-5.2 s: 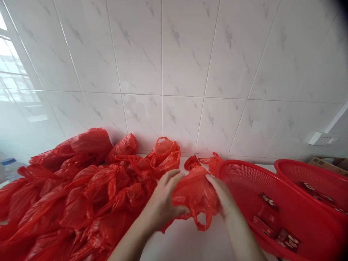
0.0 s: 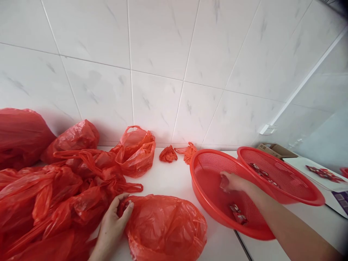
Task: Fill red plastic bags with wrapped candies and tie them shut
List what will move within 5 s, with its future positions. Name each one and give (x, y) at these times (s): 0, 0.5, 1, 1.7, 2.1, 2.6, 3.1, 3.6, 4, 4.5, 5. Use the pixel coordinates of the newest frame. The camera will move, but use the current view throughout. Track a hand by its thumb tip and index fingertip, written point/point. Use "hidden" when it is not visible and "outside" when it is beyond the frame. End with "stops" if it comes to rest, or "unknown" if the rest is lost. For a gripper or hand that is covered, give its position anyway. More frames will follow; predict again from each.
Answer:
red plastic bag: (166, 227) (166, 229) (159, 239) (167, 234) (167, 234) (164, 237) (165, 233) (160, 228) (166, 221) (160, 246) (162, 236)
handful of red wrapped candies: hidden hidden (164, 222) (158, 226) (158, 226) (158, 226) (158, 226) (155, 227) (151, 223) hidden hidden
handful of red wrapped candies: (238, 213) (238, 213) (238, 213) (233, 206) (230, 202) (176, 214) (175, 224) (171, 220) (167, 212) hidden hidden
left hand: (132, 203)/(129, 196) (133, 202)/(130, 196) (131, 203)/(129, 197) (131, 203)/(130, 197) (131, 202)/(130, 198) (131, 203)/(130, 198) (132, 201)/(130, 196) (129, 174)/(126, 166) (126, 183)/(138, 171) (171, 193)/(174, 180) (153, 195)/(157, 201)

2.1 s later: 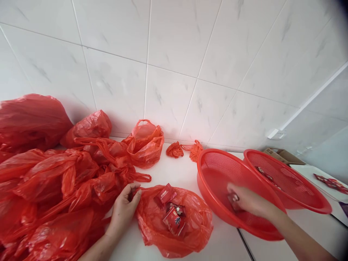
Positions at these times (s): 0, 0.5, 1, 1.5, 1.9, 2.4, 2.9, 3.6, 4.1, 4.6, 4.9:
red plastic bag: (174, 220) (171, 223) (172, 220) (175, 212) (184, 205) (178, 225) (177, 219) (172, 218) (177, 214) (174, 214) (179, 212)
handful of red wrapped candies: (172, 212) (172, 212) (172, 212) (171, 211) (173, 204) hidden hidden hidden hidden hidden hidden
handful of red wrapped candies: (234, 199) (184, 204) (180, 214) (180, 208) (179, 200) hidden hidden hidden hidden hidden hidden
left hand: (142, 189)/(140, 186) (142, 190)/(140, 186) (143, 188)/(141, 184) (146, 163)/(143, 155) (148, 169)/(158, 160) (186, 183)/(189, 171) (166, 184)/(170, 189) (165, 184)/(165, 187) (162, 198)/(166, 203) (168, 259)/(165, 241) (171, 249)/(176, 199)
right hand: (232, 195)/(237, 198) (186, 209)/(185, 202) (213, 229)/(196, 213) (214, 196)/(207, 190) (219, 163)/(213, 159) (169, 212)/(166, 199) (177, 184)/(169, 189) (177, 181)/(170, 175) (178, 170)/(175, 169) (172, 173)/(170, 169) (173, 174)/(173, 181)

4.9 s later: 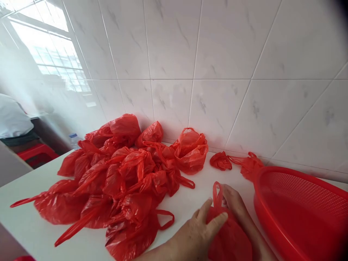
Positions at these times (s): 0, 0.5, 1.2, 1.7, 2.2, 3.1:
red plastic bag: (228, 233) (159, 162) (116, 150) stops
left hand: outside/(225, 216) (134, 171)/(145, 152) (142, 177)/(141, 160) (140, 215)/(156, 203) (189, 213)/(197, 207) (208, 211)/(211, 203)
right hand: (220, 186)/(220, 194) (219, 188)/(217, 190) (219, 189)/(217, 188) (219, 188)/(217, 188) (218, 190)/(214, 189) (274, 234)/(268, 210)

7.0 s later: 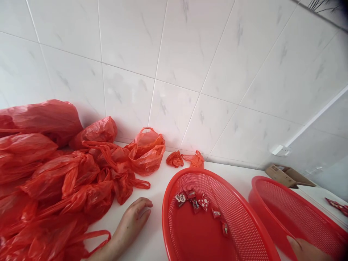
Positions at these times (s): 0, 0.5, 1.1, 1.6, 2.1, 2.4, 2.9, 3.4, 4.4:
red plastic bag: (175, 159) (175, 159) (175, 159) (171, 158) (161, 194) (159, 185) (161, 199) (170, 188) (179, 203)
red plastic colander basket: (215, 221) (227, 221) (258, 228) stops
handful of red wrapped candies: (200, 204) (207, 206) (236, 219) stops
left hand: (149, 210)/(153, 208) (189, 229)/(189, 205) (182, 232)/(189, 220) (159, 191)/(161, 187) (161, 187)/(158, 179) (144, 177)/(143, 177) (151, 179)/(153, 180) (160, 191)/(162, 185) (166, 202)/(164, 182)

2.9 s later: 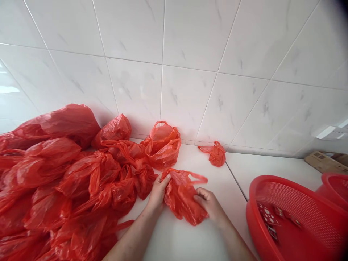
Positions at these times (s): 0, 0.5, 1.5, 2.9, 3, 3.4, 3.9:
red plastic bag: (184, 196) (193, 185) (206, 202) (203, 230) (204, 237) (204, 231) (205, 234)
left hand: (171, 175)/(173, 176) (182, 188)/(183, 181) (189, 199)/(185, 179) unknown
right hand: (195, 193)/(196, 196) (209, 185)/(204, 193) unknown

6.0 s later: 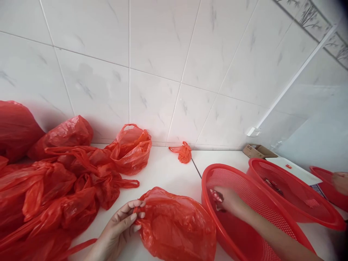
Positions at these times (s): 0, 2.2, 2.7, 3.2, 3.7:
red plastic bag: (177, 226) (177, 225) (188, 217) (172, 207) (170, 204)
handful of red wrapped candies: hidden (168, 220) (174, 210) (171, 205) (162, 205)
left hand: (140, 213)/(141, 202) (143, 213)/(146, 194) (171, 207)/(180, 195) (145, 173)/(148, 159) (143, 181)/(146, 168)

